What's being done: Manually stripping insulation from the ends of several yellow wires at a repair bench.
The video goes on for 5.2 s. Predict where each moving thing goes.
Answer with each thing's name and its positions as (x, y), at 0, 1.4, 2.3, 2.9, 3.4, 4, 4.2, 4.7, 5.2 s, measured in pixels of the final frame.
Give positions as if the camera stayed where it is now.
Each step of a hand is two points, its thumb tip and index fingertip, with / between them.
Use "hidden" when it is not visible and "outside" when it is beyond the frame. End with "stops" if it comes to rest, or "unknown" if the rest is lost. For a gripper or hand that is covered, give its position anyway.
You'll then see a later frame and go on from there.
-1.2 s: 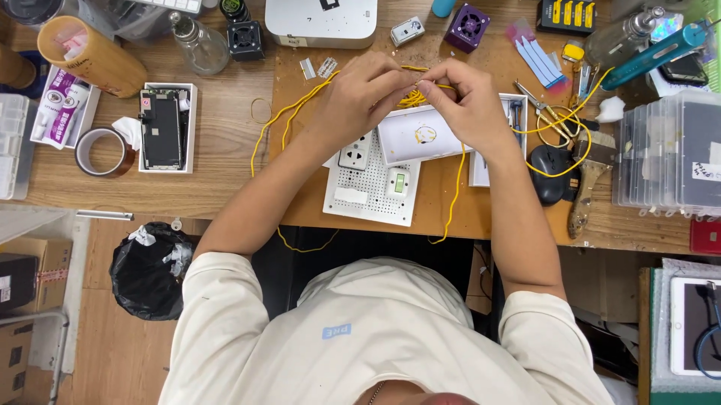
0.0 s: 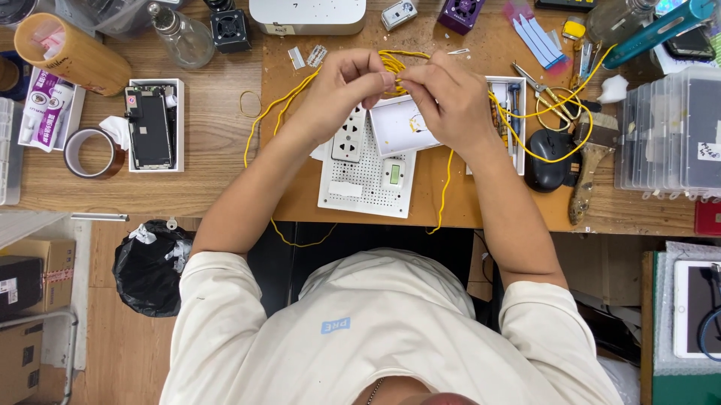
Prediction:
left hand: (394, 79)/(383, 91) (396, 77)/(402, 55) (402, 71)/(395, 73) (396, 80)/(392, 86) (389, 80)/(397, 81) (396, 79)/(402, 79) (390, 81)/(395, 84) (406, 89)/(410, 77) (402, 92)/(388, 97)
right hand: (407, 77)/(404, 75) (416, 67)/(418, 82) (412, 74)/(414, 85) (408, 79)/(407, 81) (410, 85)/(412, 100) (413, 82)/(415, 98) (409, 86)/(414, 102) (419, 77)/(420, 95) (410, 89)/(415, 94)

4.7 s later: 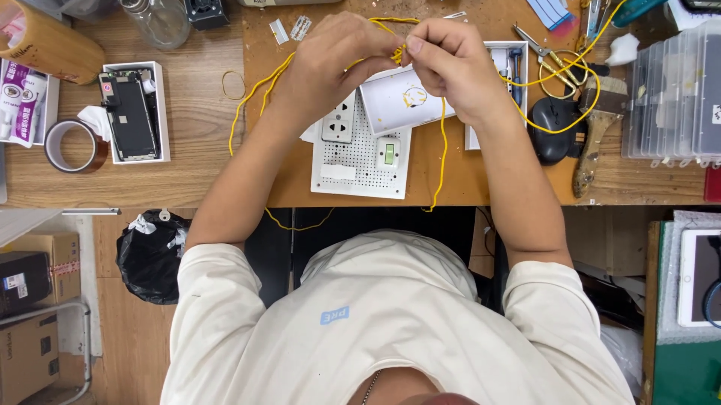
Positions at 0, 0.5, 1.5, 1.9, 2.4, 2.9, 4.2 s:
bundle of yellow wires: (397, 49) (386, 48) (364, 53) (372, 53) (378, 50) (373, 49) (388, 53)
left hand: (393, 56)/(397, 42) (390, 60)/(375, 66) (311, 55)/(293, 47) (300, 48)/(293, 44) (298, 57)/(298, 49) (299, 59)/(301, 47) (380, 27)/(385, 28)
right hand: (407, 41)/(410, 62) (399, 56)/(404, 62) (430, 201)/(426, 201) (499, 175)/(491, 178) (685, 74)/(690, 107) (633, 54)/(649, 66) (458, 85)/(439, 102)

